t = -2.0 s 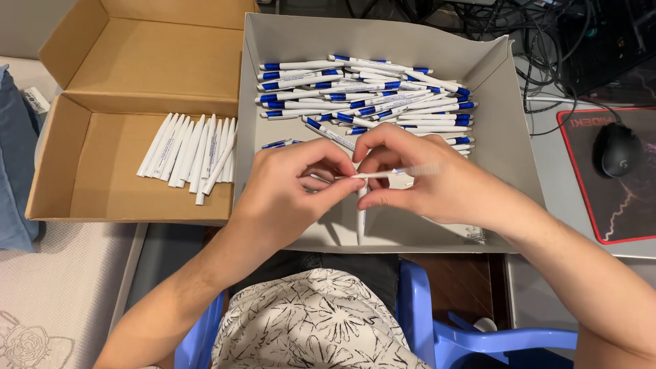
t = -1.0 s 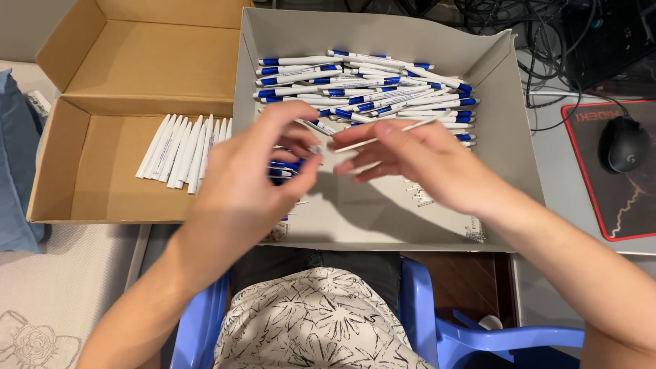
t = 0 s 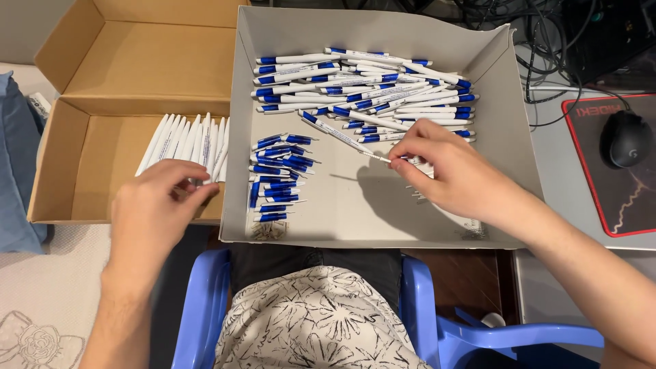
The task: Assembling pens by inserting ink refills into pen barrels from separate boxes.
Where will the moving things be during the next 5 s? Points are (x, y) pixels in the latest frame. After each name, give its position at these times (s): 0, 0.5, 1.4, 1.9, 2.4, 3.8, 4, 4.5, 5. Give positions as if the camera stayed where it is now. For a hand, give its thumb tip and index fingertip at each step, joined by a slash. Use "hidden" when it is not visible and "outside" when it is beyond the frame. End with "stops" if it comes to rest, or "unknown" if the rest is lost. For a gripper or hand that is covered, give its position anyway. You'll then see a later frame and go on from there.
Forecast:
white pen barrel: (217, 167) (214, 165) (202, 160) stops
thin white ink refill: (395, 162) (398, 161) (354, 177) (346, 167) (350, 172) hidden hidden hidden hidden
bunch of white ink refills: (422, 191) (422, 191) (422, 191) (422, 191) (422, 191) (422, 191) (420, 188) (431, 199) (426, 208)
left hand: (215, 185)/(205, 183) (317, 189)/(313, 151) (329, 180)/(338, 185) (317, 182)/(316, 196) (323, 188)/(323, 195) (337, 198)/(331, 196) (337, 198)/(330, 196) (337, 199)/(329, 201) (316, 179)/(317, 178)
right hand: (396, 164)/(390, 167) (395, 167)/(387, 166) (390, 163)/(386, 182) (422, 166)/(416, 175) (471, 220)/(461, 224) (453, 174)/(456, 188) (441, 190)/(432, 169) (450, 197)/(454, 189) (407, 172)/(426, 169)

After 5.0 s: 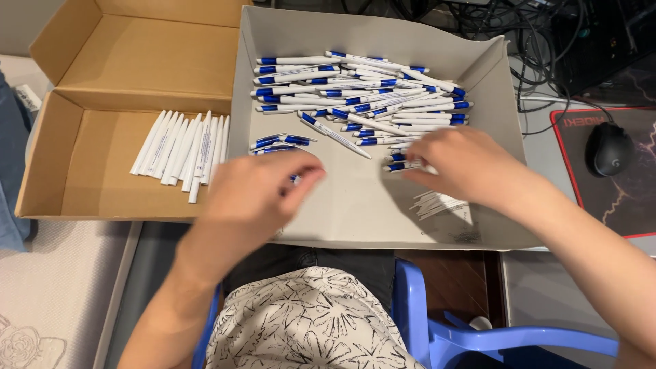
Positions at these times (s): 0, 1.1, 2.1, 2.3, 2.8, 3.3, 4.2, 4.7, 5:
white pen with printed barrel: (335, 135) (350, 152) (351, 173) (351, 169) (350, 181) (354, 185) (353, 177) (357, 181) (359, 180)
left hand: (319, 178)/(319, 177) (310, 161)/(316, 147) (318, 201)/(327, 188) (320, 192)/(331, 175) (317, 180)/(304, 183) (321, 186)/(302, 211) (327, 208)/(322, 170) (315, 196)/(312, 179) (315, 182)/(308, 191)
right hand: (405, 174)/(423, 171) (384, 154)/(379, 145) (381, 158)/(371, 157) (383, 161)/(375, 155) (394, 178)/(382, 176) (388, 177)/(383, 176) (384, 180)/(385, 174) stops

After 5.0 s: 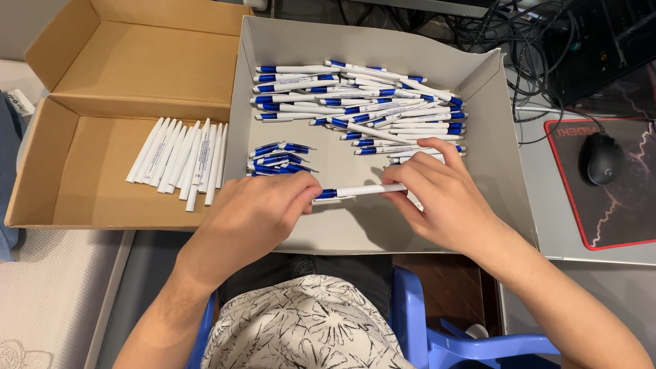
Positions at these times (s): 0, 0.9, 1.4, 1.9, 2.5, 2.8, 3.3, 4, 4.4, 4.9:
white pen with printed barrel: (359, 191) (353, 190) (357, 190) (354, 193) (362, 193) (363, 195) (380, 184) (399, 179) (386, 200) (389, 194)
blue pen top with white clip: hidden hidden hidden hidden hidden hidden (316, 170) (332, 159) (338, 173) (332, 170)
thin white ink refill: hidden hidden hidden hidden hidden hidden hidden (359, 162) (351, 184) hidden
left hand: (314, 192)/(307, 201) (316, 204)/(310, 191) (318, 203)/(312, 191) (318, 205)/(321, 181) (320, 196)/(309, 200) (323, 205)/(321, 194) (307, 176)/(322, 161) (320, 161)/(313, 151) (321, 170)/(330, 167) (315, 170)/(317, 167)
right hand: (386, 187)/(388, 184) (381, 190)/(377, 185) (385, 197)/(380, 185) (383, 194)/(366, 186) (381, 201)/(378, 188) (384, 202)/(383, 194) (387, 193)/(363, 178) (377, 151)/(371, 185) (360, 161)/(322, 200) (361, 156)/(324, 197)

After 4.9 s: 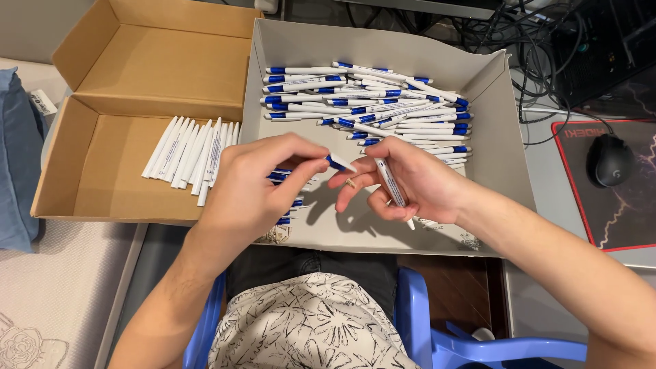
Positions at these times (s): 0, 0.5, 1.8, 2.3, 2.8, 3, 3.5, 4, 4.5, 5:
white pen with printed barrel: (394, 189) hidden (384, 170) (382, 167) (380, 162) (394, 147) (387, 173) (362, 186) (351, 154) (359, 166)
blue pen top with white clip: (339, 163) (284, 139) hidden hidden hidden hidden hidden hidden hidden hidden
thin white ink refill: hidden hidden (367, 172) (344, 189) (345, 181) (337, 177) (353, 178) (353, 185) (329, 158) (341, 166)
left hand: (323, 163)/(325, 161) (271, 140)/(281, 129) (299, 183)/(302, 169) (345, 197)/(324, 212) (333, 196)/(342, 196) (320, 196)/(342, 172) (348, 189)/(352, 190) (353, 194)/(355, 195) (320, 175)/(321, 174) (329, 181)/(329, 181)
right hand: (367, 151)/(331, 191) (298, 209)/(302, 242) (391, 174)/(377, 159) (379, 170)/(357, 172) (387, 159)/(383, 152) (407, 150)/(396, 137) (392, 181)/(388, 161) (371, 184)/(367, 179) (428, 149)/(421, 145) (467, 211)/(480, 226)

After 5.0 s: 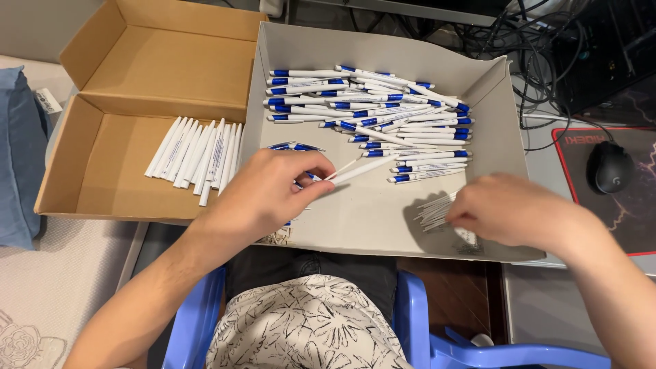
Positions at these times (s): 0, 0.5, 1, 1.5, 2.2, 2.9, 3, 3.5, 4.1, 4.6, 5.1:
white pen with printed barrel: (361, 170) (347, 188) (176, 108) (197, 141) (200, 150) stops
thin white ink refill: (343, 169) (355, 185) (480, 157) (441, 196) hidden hidden hidden hidden hidden hidden hidden
white and blue click pen: (426, 175) (426, 175) (426, 175) (426, 175) (426, 175) (426, 175) (426, 175) (410, 175) (409, 168) (376, 193) (379, 176)
left hand: (331, 184)/(331, 185) (344, 195)/(347, 188) (158, 143)/(157, 123) (179, 162)/(180, 151) (192, 176)/(197, 168) (237, 159)/(241, 152) (273, 170)/(277, 165) (293, 182)/(293, 179) (323, 177)/(327, 181) (341, 196)/(343, 200) (331, 188)/(340, 177)
right hand: (467, 216)/(480, 231) (373, 181)/(372, 177) (476, 161)/(474, 155) (461, 180)/(466, 180) (453, 192)/(458, 195) (438, 166)/(448, 172) (432, 167)/(437, 171) (409, 184)/(414, 174) (407, 172)/(409, 165) (366, 198)/(361, 189) (404, 175)/(392, 166)

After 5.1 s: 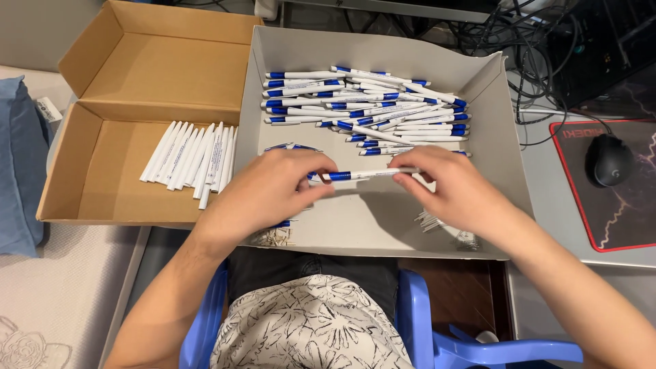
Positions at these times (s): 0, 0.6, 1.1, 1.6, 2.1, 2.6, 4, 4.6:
white and blue click pen: (367, 174) (365, 185) (361, 196) (365, 188) (371, 191) (371, 191) (367, 192) (366, 193)
left hand: (325, 189)/(335, 177) (337, 196)/(343, 182) (332, 203)/(338, 200) (335, 203)/(345, 179) (329, 196)/(334, 196) (330, 197)/(337, 191) (331, 199)/(336, 194) (331, 209)/(339, 190)
right hand: (398, 174)/(386, 165) (403, 187)/(390, 184) (396, 193)/(390, 201) (398, 191)/(388, 197) (397, 193)/(385, 189) (395, 198)/(390, 185) (393, 195)/(379, 189) (391, 200)/(377, 185)

